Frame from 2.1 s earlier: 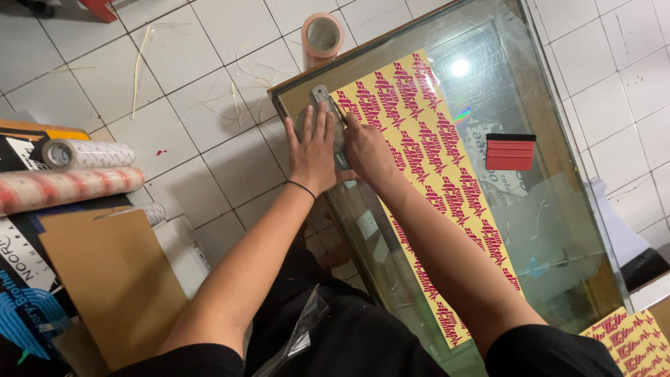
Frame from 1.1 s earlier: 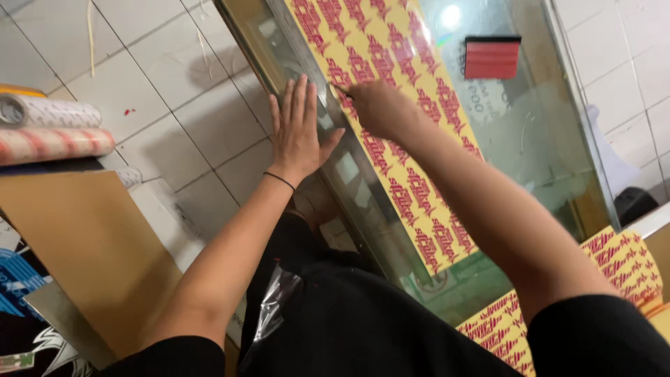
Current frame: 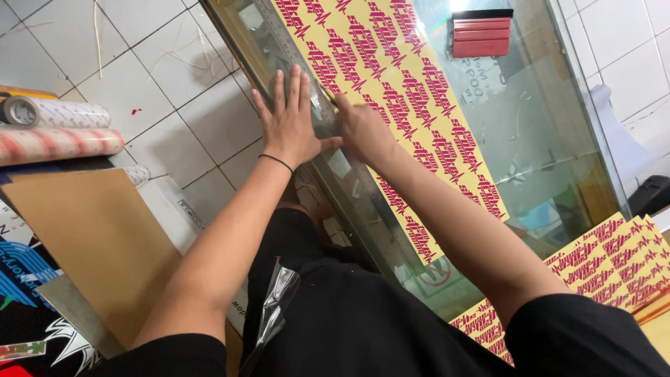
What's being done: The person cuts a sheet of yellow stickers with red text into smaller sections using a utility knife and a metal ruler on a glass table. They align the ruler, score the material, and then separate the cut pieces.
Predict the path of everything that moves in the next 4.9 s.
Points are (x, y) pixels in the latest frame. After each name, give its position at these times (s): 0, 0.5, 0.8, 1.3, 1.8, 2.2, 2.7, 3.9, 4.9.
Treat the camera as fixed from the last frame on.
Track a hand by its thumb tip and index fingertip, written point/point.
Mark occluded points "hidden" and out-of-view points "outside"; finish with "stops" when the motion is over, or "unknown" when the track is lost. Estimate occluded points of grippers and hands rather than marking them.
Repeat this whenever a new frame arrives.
long metal ruler: (333, 126) (333, 126) (333, 126) (333, 126) (333, 126) (333, 126) (333, 126) (333, 126) (348, 159)
yellow utility knife: (333, 99) (378, 181) (375, 170) (375, 168) (375, 170) (379, 181) (423, 258) (449, 231) (341, 146)
long yellow paper strip: hidden hidden hidden hidden hidden hidden hidden (333, 117) outside
left hand: (347, 140)/(303, 72) (347, 142)/(304, 76) (373, 191)/(346, 145) (385, 210)/(359, 166) (393, 227)/(357, 166) (389, 227)/(358, 167) (391, 227)/(359, 168) (378, 191)/(376, 173) outside
right hand: (339, 120)/(336, 107) (387, 206)/(380, 182) (387, 191)/(380, 178) (390, 185)/(384, 179) (392, 185)/(386, 182) (386, 205)/(382, 179) (425, 279)/(423, 252) (427, 234)/(446, 227) (334, 164)/(348, 162)

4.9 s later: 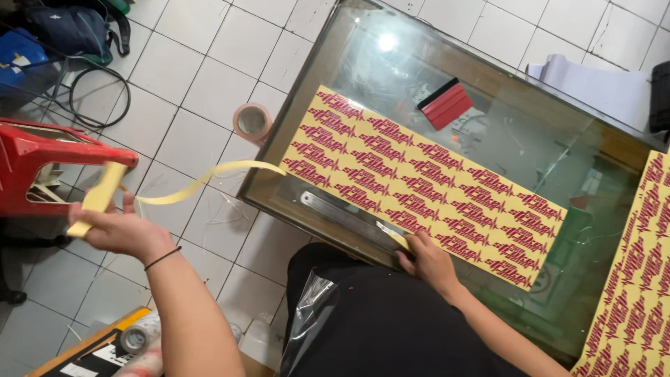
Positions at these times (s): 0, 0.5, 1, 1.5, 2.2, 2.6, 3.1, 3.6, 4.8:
long metal ruler: (403, 239) (384, 220) (424, 211) (451, 142) (461, 149) (457, 150) (456, 148) (446, 149) (441, 150)
yellow utility knife: (396, 237) (384, 232) (420, 212) (536, 218) (532, 225) (526, 226) (526, 225) (524, 231) (531, 228)
long yellow paper strip: (178, 194) (214, 175) (214, 175) hidden hidden hidden hidden hidden hidden
left hand: (81, 216)/(87, 203) (310, 173)/(297, 152) (333, 163)/(319, 155) (344, 116)/(335, 87) (356, 119)/(343, 102) (359, 121)/(335, 103) (360, 120)/(337, 102) (361, 125)/(332, 96) (365, 120)/(326, 98)
right hand: (400, 254)/(409, 247) (391, 248)/(399, 239) (424, 243)/(432, 212) (528, 216)/(536, 212) (537, 226)/(536, 218) (525, 229)/(541, 217) (524, 228)/(542, 215) (521, 235)/(538, 216) (527, 230)/(540, 216)

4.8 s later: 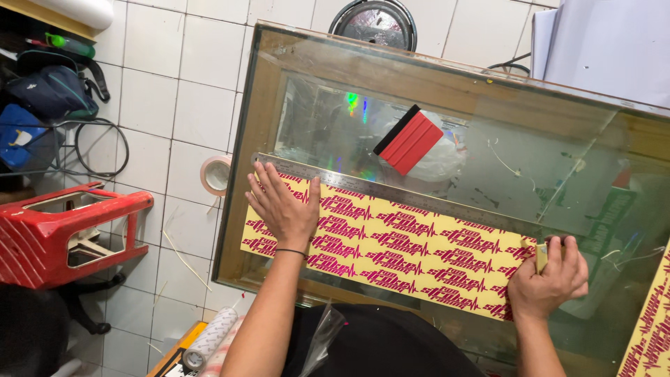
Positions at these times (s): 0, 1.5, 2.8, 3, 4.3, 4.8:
long metal ruler: (408, 199) (389, 198) (388, 183) stops
yellow utility knife: (541, 254) (534, 256) (271, 152) (275, 153) (385, 181) (464, 205)
left hand: (315, 179)/(266, 163) (320, 179)/(269, 165) (325, 186)/(267, 161) (304, 195)/(264, 161) (438, 205)/(365, 185) (438, 204)/(367, 185)
right hand: (537, 257)/(551, 239) (533, 257)/(552, 240) (293, 157)/(275, 148) (303, 169)/(280, 151) (407, 197)/(389, 178) (492, 217)/(469, 202)

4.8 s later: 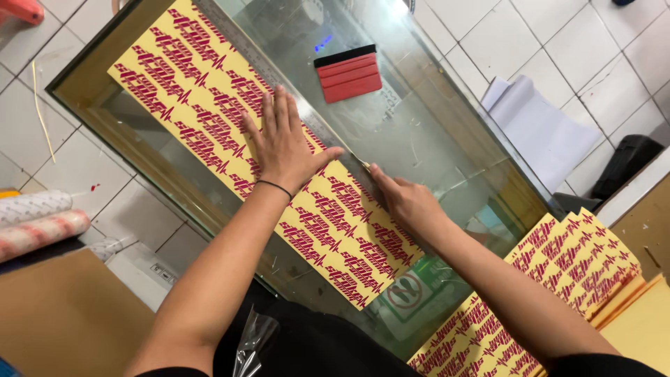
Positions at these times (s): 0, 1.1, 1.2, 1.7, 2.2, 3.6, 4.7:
long metal ruler: (314, 124) (314, 124) (314, 124) (314, 124) (308, 136) (293, 135) (320, 135)
yellow utility knife: (363, 164) (377, 180) (389, 190) (448, 260) (400, 189) (264, 95) (341, 152)
thin yellow paper sliver: hidden hidden hidden hidden hidden (57, 2) (77, 35)
left hand: (343, 152)/(290, 97) (388, 204)/(340, 155) (388, 203)/(341, 155) (392, 204)/(341, 156) (368, 224)/(332, 172) outside outside
right hand: (380, 186)/(369, 165) (392, 203)/(381, 179) (401, 213)/(389, 189) (465, 285)/(451, 262) (399, 210)/(409, 202) (254, 99)/(260, 102) (335, 163)/(351, 157)

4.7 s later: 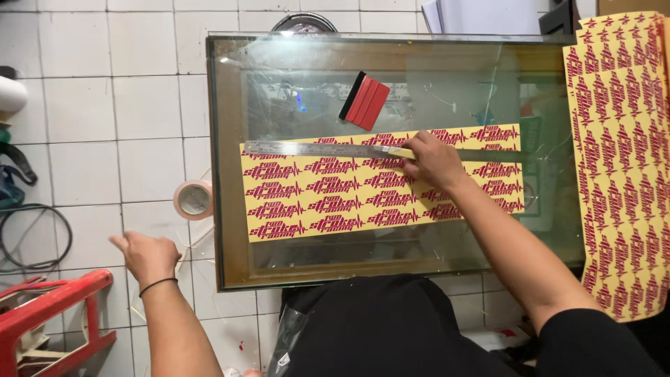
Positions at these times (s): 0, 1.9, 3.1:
yellow sticker sheet with red text: (382, 182) (462, 206) (607, 173)
long metal ruler: (387, 152) (460, 113) (460, 113)
yellow utility knife: (398, 152) (558, 203) outside
left hand: (154, 243)/(144, 237) (190, 256)/(183, 258) (520, 156)/(506, 185)
right hand: (402, 161)/(406, 148) (546, 206)/(532, 206) (657, 268)/(649, 253)

